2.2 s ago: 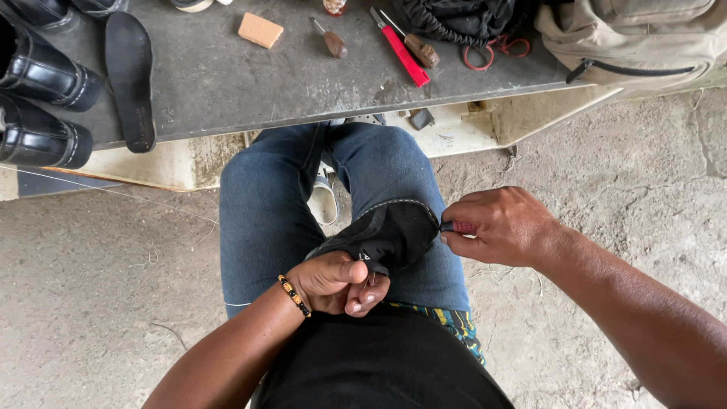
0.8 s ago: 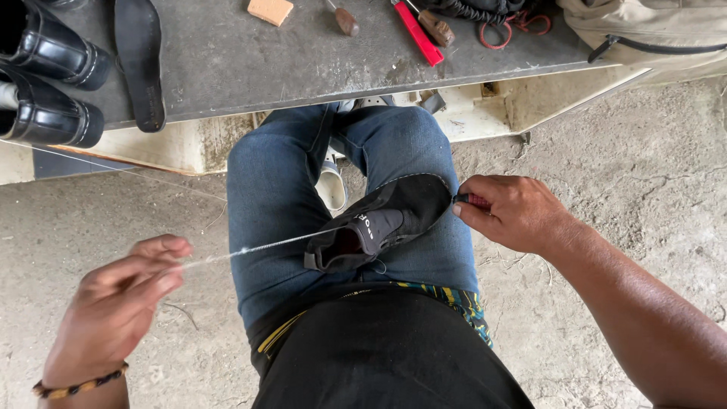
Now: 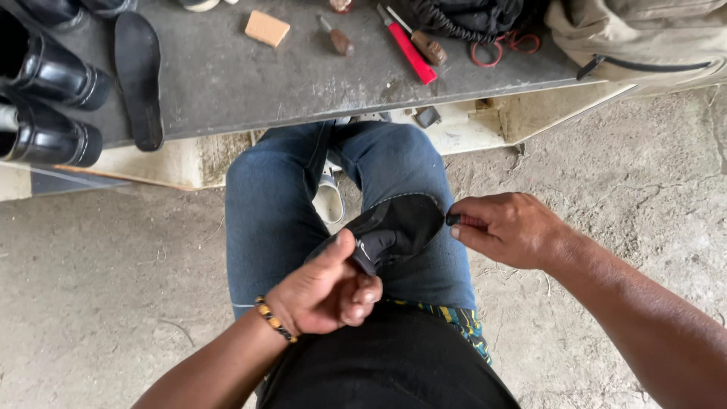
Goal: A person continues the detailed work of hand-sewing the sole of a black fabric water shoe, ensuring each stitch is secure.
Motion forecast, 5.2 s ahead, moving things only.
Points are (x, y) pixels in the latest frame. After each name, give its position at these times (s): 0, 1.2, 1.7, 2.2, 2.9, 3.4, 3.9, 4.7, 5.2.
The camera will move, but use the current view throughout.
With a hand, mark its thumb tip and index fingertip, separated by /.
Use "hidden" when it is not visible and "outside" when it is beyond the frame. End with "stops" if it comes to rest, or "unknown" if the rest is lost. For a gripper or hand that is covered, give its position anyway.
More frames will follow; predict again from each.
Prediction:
sewing awl with red and black handle: (461, 220) (461, 223) (464, 225) (460, 221) (454, 221) (472, 217) (468, 209) (475, 215) (473, 220)
left hand: (344, 237)/(372, 276) (365, 244)/(378, 282) (364, 254)/(378, 286) (364, 255)/(376, 285) (364, 258)/(364, 285) (352, 251)/(355, 285) (342, 243)/(350, 280) (345, 246)/(350, 287) (346, 244)/(351, 287)
right hand: (454, 225)/(451, 213) (452, 227)/(473, 226) (454, 228)/(470, 227) (450, 225)/(464, 225) (449, 226)/(453, 217) (439, 227)/(480, 220) (438, 215)/(473, 211) (463, 222)/(462, 198) (469, 226)/(455, 209)

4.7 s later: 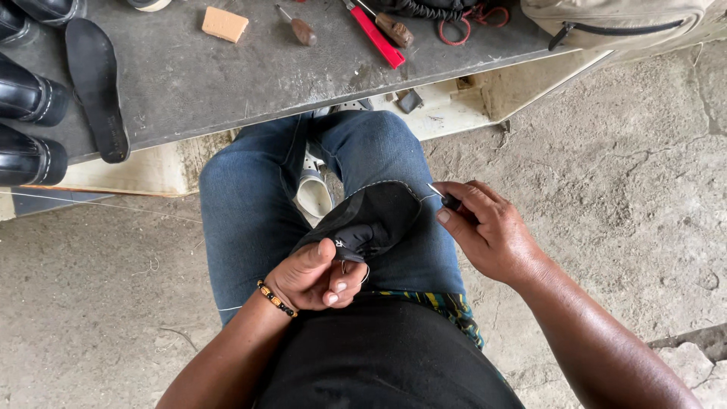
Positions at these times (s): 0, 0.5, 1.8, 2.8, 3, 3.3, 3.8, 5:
black fabric water shoe: (363, 225) (363, 224) (403, 206) (401, 201) (402, 200) (354, 226) (354, 227) (364, 226)
sewing awl with red and black handle: (451, 202) (450, 207) (460, 213) (445, 199) (434, 198) (448, 193) (454, 190) (450, 207)
white sewing thread: (229, 309) (229, 309) (263, 265) (260, 267) (260, 266) (294, 236) (206, 252) (229, 295)
left hand: (325, 244)/(334, 285) (326, 242)/(335, 286) (408, 221)/(395, 197) (408, 214)/(396, 196) (408, 215)/(397, 196) (322, 184)/(311, 189) (296, 256)/(293, 223) (339, 245)/(344, 275)
right hand: (439, 211)/(437, 186) (446, 214)/(432, 198) (448, 219)/(453, 200) (438, 209)/(436, 192) (429, 209)/(429, 191) (443, 207)/(440, 190) (448, 205)/(447, 183) (446, 216)/(443, 201)

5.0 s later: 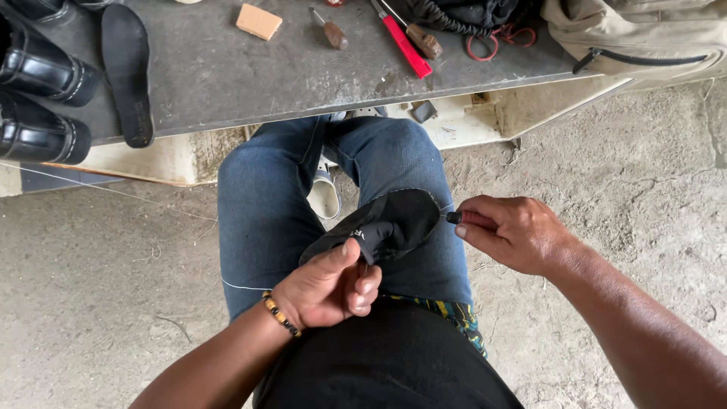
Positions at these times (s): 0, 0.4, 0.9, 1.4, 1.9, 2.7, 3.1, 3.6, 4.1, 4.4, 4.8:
sewing awl with red and black handle: (465, 218) (462, 221) (461, 222) (460, 224) (457, 217) (475, 206) (471, 198) (475, 200) (451, 211) (471, 211) (474, 217)
white sewing thread: (243, 287) (242, 286) (240, 287) (241, 288) (241, 284) (258, 272) (263, 270) (257, 267) (256, 256) (280, 254) (304, 252)
left hand: (352, 247)/(355, 276) (358, 259)/(365, 286) (368, 266)/(371, 283) (373, 273)/(375, 284) (354, 265)/(349, 279) (345, 267)/(340, 269) (347, 263)/(341, 263) (336, 269)/(336, 264) (148, 273)/(160, 266) (246, 249)/(240, 224) (297, 263)/(299, 234)
right hand: (460, 226)/(458, 212) (460, 225)/(457, 215) (458, 227)/(458, 221) (455, 230)/(465, 223) (450, 225)/(472, 220) (438, 222)/(478, 216) (471, 199)/(460, 214) (461, 216)/(470, 206) (424, 221)/(447, 211) (462, 218)/(459, 202) (465, 224)/(457, 208)

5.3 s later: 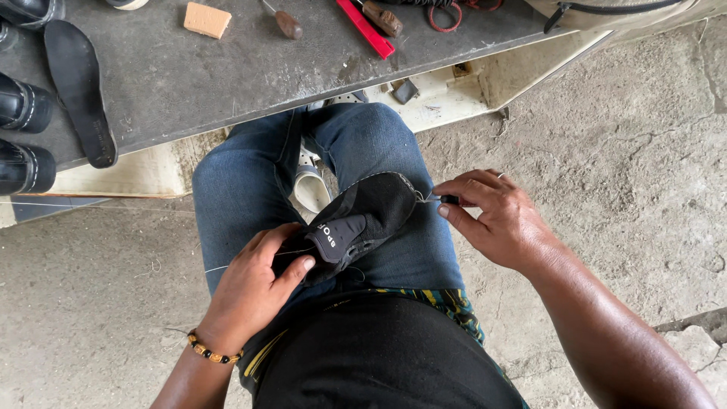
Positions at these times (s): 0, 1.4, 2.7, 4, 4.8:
black fabric water shoe: (352, 227) (352, 226) (340, 234) (338, 251) (338, 252)
sewing awl with red and black handle: (452, 200) (433, 194) (444, 208) (428, 200) (422, 219)
white sewing thread: (218, 268) (275, 234) (219, 251) (230, 250) (228, 253)
left hand: (305, 260)/(300, 231) (294, 257)/(282, 246) (324, 233)/(337, 192) (394, 224)/(368, 201) (383, 215)/(369, 206)
right hand: (444, 206)/(437, 194) (399, 208)/(424, 187) (408, 212)/(407, 174) (408, 208)/(401, 183) (418, 221)/(400, 202)

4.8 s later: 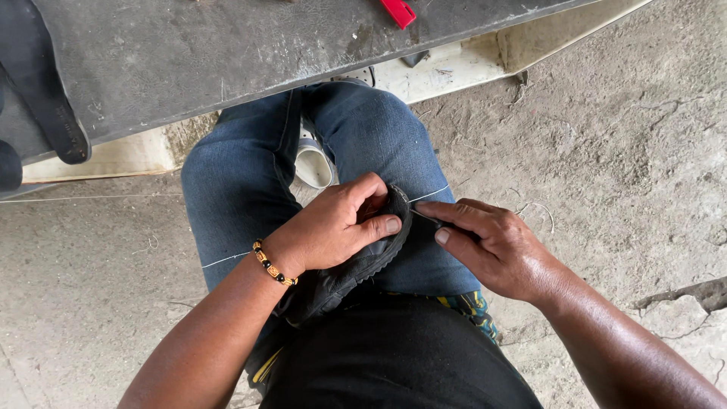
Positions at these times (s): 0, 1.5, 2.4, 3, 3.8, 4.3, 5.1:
black fabric water shoe: (350, 259) (364, 260) (364, 248) (369, 247) (367, 242) stops
sewing awl with red and black handle: (445, 226) (430, 219) (455, 218) (470, 211) (464, 206) (466, 208) (465, 213)
left hand: (400, 219)/(383, 206) (400, 226)/(386, 215) (360, 224)/(343, 206) (342, 264)/(355, 226) (331, 257)/(341, 216) (335, 245)/(348, 208) (328, 277)/(336, 280)
right hand: (441, 229)/(419, 205) (429, 221)/(419, 219) (445, 227)/(435, 209) (459, 224)/(455, 207) (456, 220)/(450, 204) (462, 222)/(453, 205) (459, 229)/(454, 214)

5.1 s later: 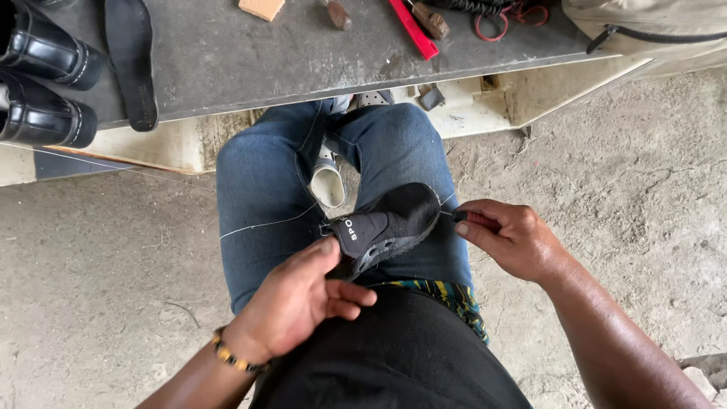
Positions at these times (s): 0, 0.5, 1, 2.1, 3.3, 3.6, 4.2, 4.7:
white sewing thread: (267, 224) (271, 225) (273, 225) (271, 224) (245, 263) (287, 250) (328, 276) (240, 284)
left hand: (340, 249)/(345, 257) (355, 230)/(395, 241) (367, 249)/(394, 264) (347, 232)/(380, 240) (350, 255)/(357, 256) (247, 281)/(250, 256) (311, 276)/(334, 263) (353, 233)/(367, 276)

